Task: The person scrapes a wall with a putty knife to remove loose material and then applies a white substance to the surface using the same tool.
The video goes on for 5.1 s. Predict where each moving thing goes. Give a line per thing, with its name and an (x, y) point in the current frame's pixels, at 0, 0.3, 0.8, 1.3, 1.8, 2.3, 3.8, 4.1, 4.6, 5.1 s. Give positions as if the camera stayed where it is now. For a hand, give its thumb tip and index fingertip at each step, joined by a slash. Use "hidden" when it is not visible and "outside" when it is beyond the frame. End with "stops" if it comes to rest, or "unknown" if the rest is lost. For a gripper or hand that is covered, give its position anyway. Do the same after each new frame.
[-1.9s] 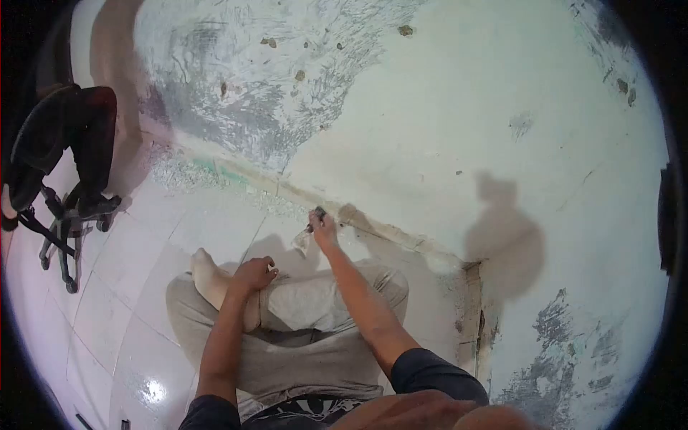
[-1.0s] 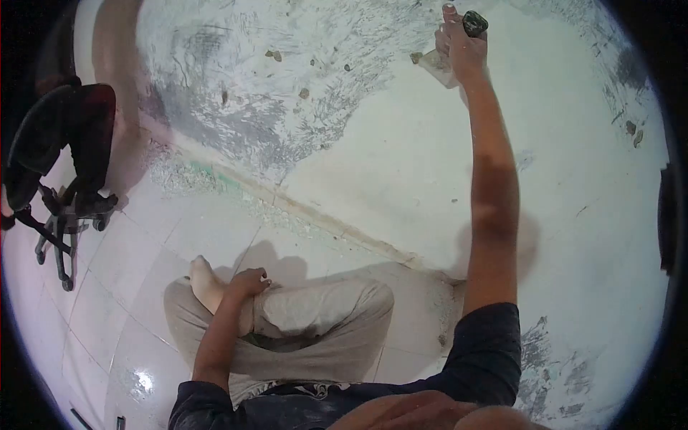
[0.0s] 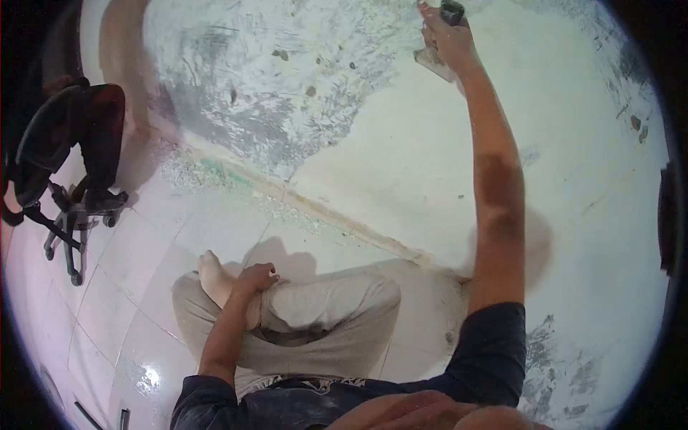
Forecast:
putty knife with dark handle: (441, 45) (444, 44) (425, 62) (454, 53) (444, 48) (445, 49) (419, 70) (439, 60) stops
left hand: (278, 277)/(272, 271) (277, 279)/(271, 272) (277, 278)/(271, 272) (278, 280)/(273, 273) (285, 273)/(283, 267) (307, 270)/(311, 267) (314, 286)/(319, 280) (304, 281)/(309, 276) (315, 280)/(320, 275) (306, 283)/(311, 279)
right hand: (430, 9)/(436, 18) (436, 5)/(442, 20) (413, 30)/(415, 32) (458, 18)/(454, 19) (434, 7)/(440, 14) (442, 11)/(447, 19) (409, 33)/(412, 41) (437, 26)/(435, 34) (440, 21)/(440, 28) (436, 13)/(438, 21)

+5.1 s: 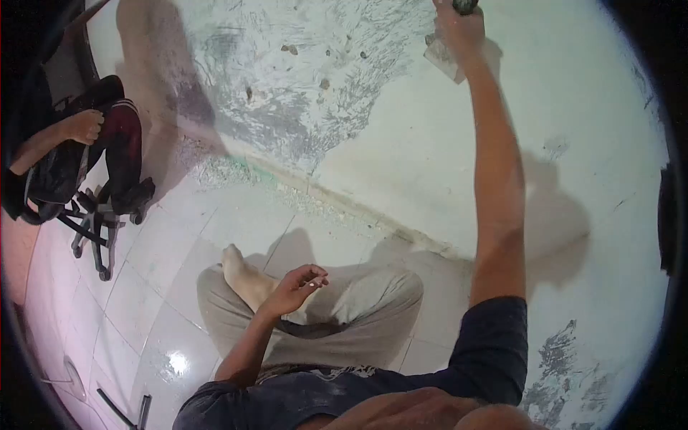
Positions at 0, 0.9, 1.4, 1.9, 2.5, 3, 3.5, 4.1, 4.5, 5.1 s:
putty knife with dark handle: (451, 41) (459, 39) (482, 60) (478, 72) (477, 70) (472, 58) (462, 61) (476, 72) (479, 81) (462, 85)
left hand: (322, 281)/(327, 276) (320, 281)/(325, 277) (321, 281)/(326, 276) (329, 283)/(333, 278) (340, 287)/(344, 282) (340, 286)/(345, 281) (347, 286)/(350, 282) (343, 287)/(347, 281) (348, 288)/(350, 282) (332, 284)/(335, 279)
right hand: outside/(445, 1) (426, 3)/(427, 19) (498, 27)/(494, 48) (508, 55)/(494, 78) (510, 62)/(495, 76) (490, 46)/(475, 56) (486, 37)/(477, 60) (490, 46)/(483, 63) (513, 68)/(496, 84) (496, 78)/(479, 84)

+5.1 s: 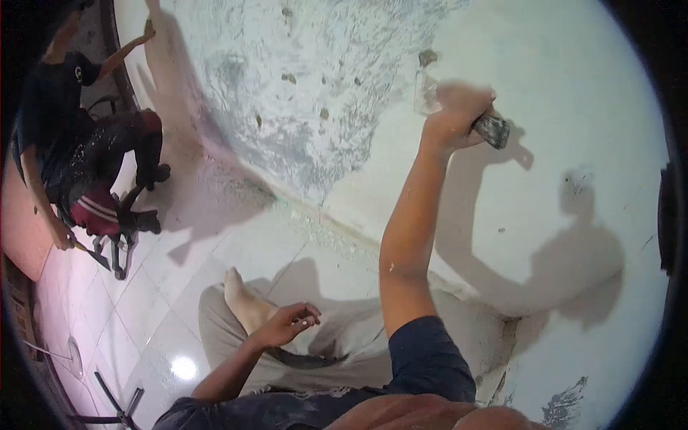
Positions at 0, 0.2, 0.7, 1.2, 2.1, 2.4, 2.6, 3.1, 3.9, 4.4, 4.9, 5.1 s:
putty knife with dark handle: (454, 109) (476, 122) (467, 105) (451, 106) (433, 103) (463, 118) (466, 113) (465, 106) (455, 113) (458, 123) (456, 103) (448, 98)
left hand: (314, 322)/(319, 317) (320, 325)/(327, 320) (319, 331)/(324, 326) (320, 330)/(325, 326) (321, 333)/(326, 328) (318, 327)/(323, 322) (316, 328)/(321, 325) (326, 331)/(331, 327) (314, 326)/(319, 322) (309, 320)/(315, 317) (313, 324)/(319, 321) (311, 318)/(317, 315)
right hand: (495, 96)/(475, 106) (488, 92)/(474, 101) (486, 84)/(468, 92) (477, 80)/(461, 99) (464, 80)/(458, 87) (476, 84)/(462, 97) (481, 86)/(477, 101) (471, 71)/(464, 86) (467, 86)/(463, 95) (470, 86)/(454, 108) (471, 71)/(463, 72) (471, 77)/(462, 90)

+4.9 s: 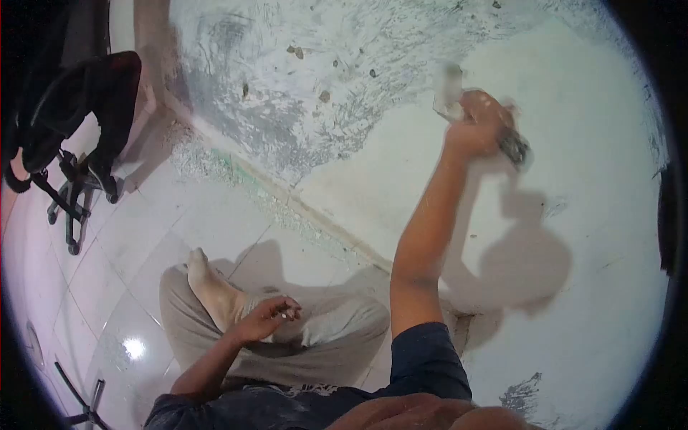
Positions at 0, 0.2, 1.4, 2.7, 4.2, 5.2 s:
putty knife with dark handle: (473, 121) (477, 119) (324, 267) (318, 280) (318, 270) (314, 275)
left hand: (294, 313)/(299, 310) (291, 307)/(297, 304) (282, 318)/(280, 309) (283, 323)/(282, 310) (130, 348)/(101, 324) (139, 354)/(108, 334)
right hand: (495, 99)/(487, 97) (503, 110)/(490, 116) (314, 266)/(317, 264) (308, 283)/(312, 281) (309, 273)/(313, 274) (308, 277)/(310, 277)

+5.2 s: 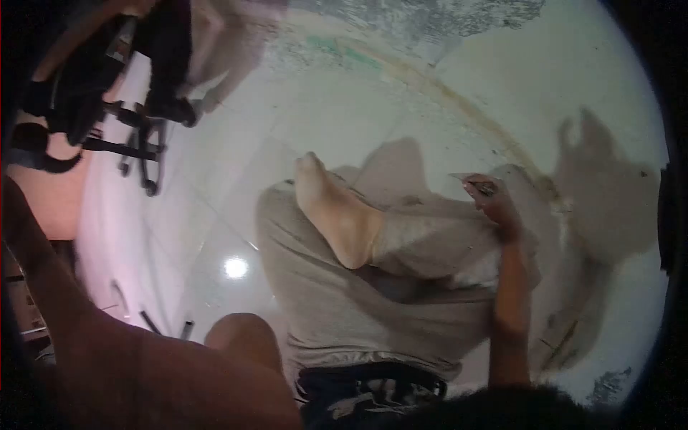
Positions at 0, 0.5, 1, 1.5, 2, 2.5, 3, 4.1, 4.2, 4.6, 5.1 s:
putty knife with dark handle: (476, 183) (477, 178) (477, 188) (481, 191) (561, 288) (441, 209) (452, 200) (475, 214) (496, 199) (477, 184) (481, 180)
left hand: (212, 361)/(147, 346) (314, 293)/(250, 267) unknown
right hand: (470, 185)/(471, 185) (468, 178)/(469, 179) (470, 187)/(470, 188) (484, 192)/(482, 189) (570, 322)/(570, 300) (471, 227)/(451, 214) (486, 223)/(464, 209) (480, 207)/(486, 205) (499, 195)/(505, 192) (472, 185)/(478, 181) (474, 189)/(479, 184)

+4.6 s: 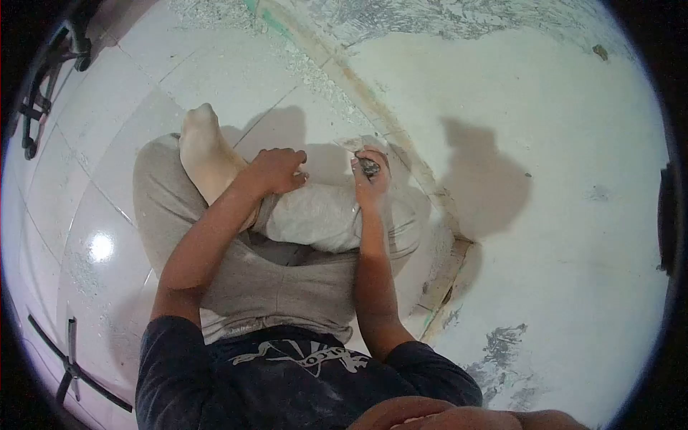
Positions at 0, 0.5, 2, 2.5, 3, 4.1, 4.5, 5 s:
putty knife with dark handle: (362, 159) (368, 156) (438, 95) (439, 93) (349, 71) (320, 114) (414, 92) (423, 84)
left hand: (303, 176)/(300, 161) (303, 179)/(300, 162) (356, 151)/(354, 139) (436, 98)/(435, 113) (339, 90)/(349, 94) (330, 124)/(336, 119) (398, 100)/(402, 101) (407, 93)/(410, 103)
right hand: (357, 159)/(364, 156) (361, 163)/(365, 159) (431, 113)/(440, 98) (434, 108)/(440, 94) (360, 94)/(360, 75) (330, 132)/(334, 118) (418, 76)/(423, 72) (432, 68)/(448, 69)

